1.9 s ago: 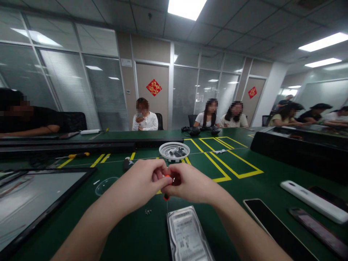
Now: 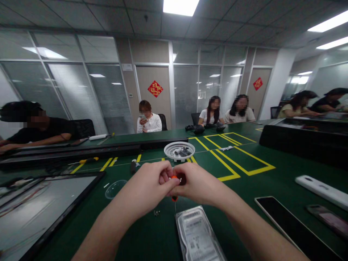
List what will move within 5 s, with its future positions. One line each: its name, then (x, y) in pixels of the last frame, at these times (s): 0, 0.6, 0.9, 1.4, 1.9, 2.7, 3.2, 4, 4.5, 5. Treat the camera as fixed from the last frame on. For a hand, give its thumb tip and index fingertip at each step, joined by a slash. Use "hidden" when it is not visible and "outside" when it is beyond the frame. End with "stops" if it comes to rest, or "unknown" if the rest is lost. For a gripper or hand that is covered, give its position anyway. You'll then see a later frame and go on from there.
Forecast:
left hand: (178, 179)/(173, 184) (175, 179)/(174, 183) (177, 180)/(172, 183) (179, 180)/(174, 184) (178, 181)/(174, 184) (176, 179)/(173, 176) (176, 181)/(175, 177) (177, 182)/(175, 184) stops
right hand: (170, 193)/(174, 188) (168, 195)/(171, 185) (170, 193)/(173, 187) (169, 195)/(174, 187) (169, 195)/(173, 187) (173, 191)/(169, 183) (174, 191)/(168, 182) (168, 198)/(171, 189) stops

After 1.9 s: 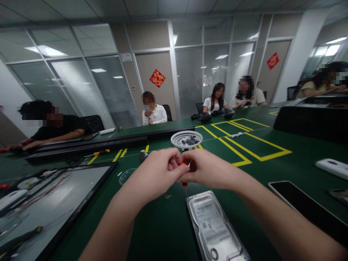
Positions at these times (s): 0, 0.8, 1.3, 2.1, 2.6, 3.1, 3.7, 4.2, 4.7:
left hand: (187, 167)/(184, 170) (185, 165)/(182, 162) (185, 167)/(184, 164) (187, 168)/(184, 170) stops
right hand: (178, 181)/(182, 173) (182, 177)/(178, 169) (183, 177)/(177, 168) (178, 183)/(180, 175) (179, 182)/(182, 174) (179, 181)/(181, 173) (179, 181)/(180, 172) (178, 182)/(181, 172) (179, 182)/(183, 175)

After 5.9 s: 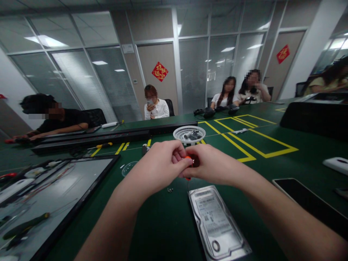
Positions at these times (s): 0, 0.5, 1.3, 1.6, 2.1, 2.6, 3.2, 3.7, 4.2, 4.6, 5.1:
right hand: (181, 175)/(186, 168) (182, 173)/(184, 168) (186, 168)/(182, 159) (183, 173)/(184, 163) (184, 170)/(183, 162) (185, 170)/(183, 160) (184, 172)/(182, 159) (184, 172)/(182, 160) (182, 174)/(182, 160) (183, 173)/(182, 159) (185, 170)/(183, 162)

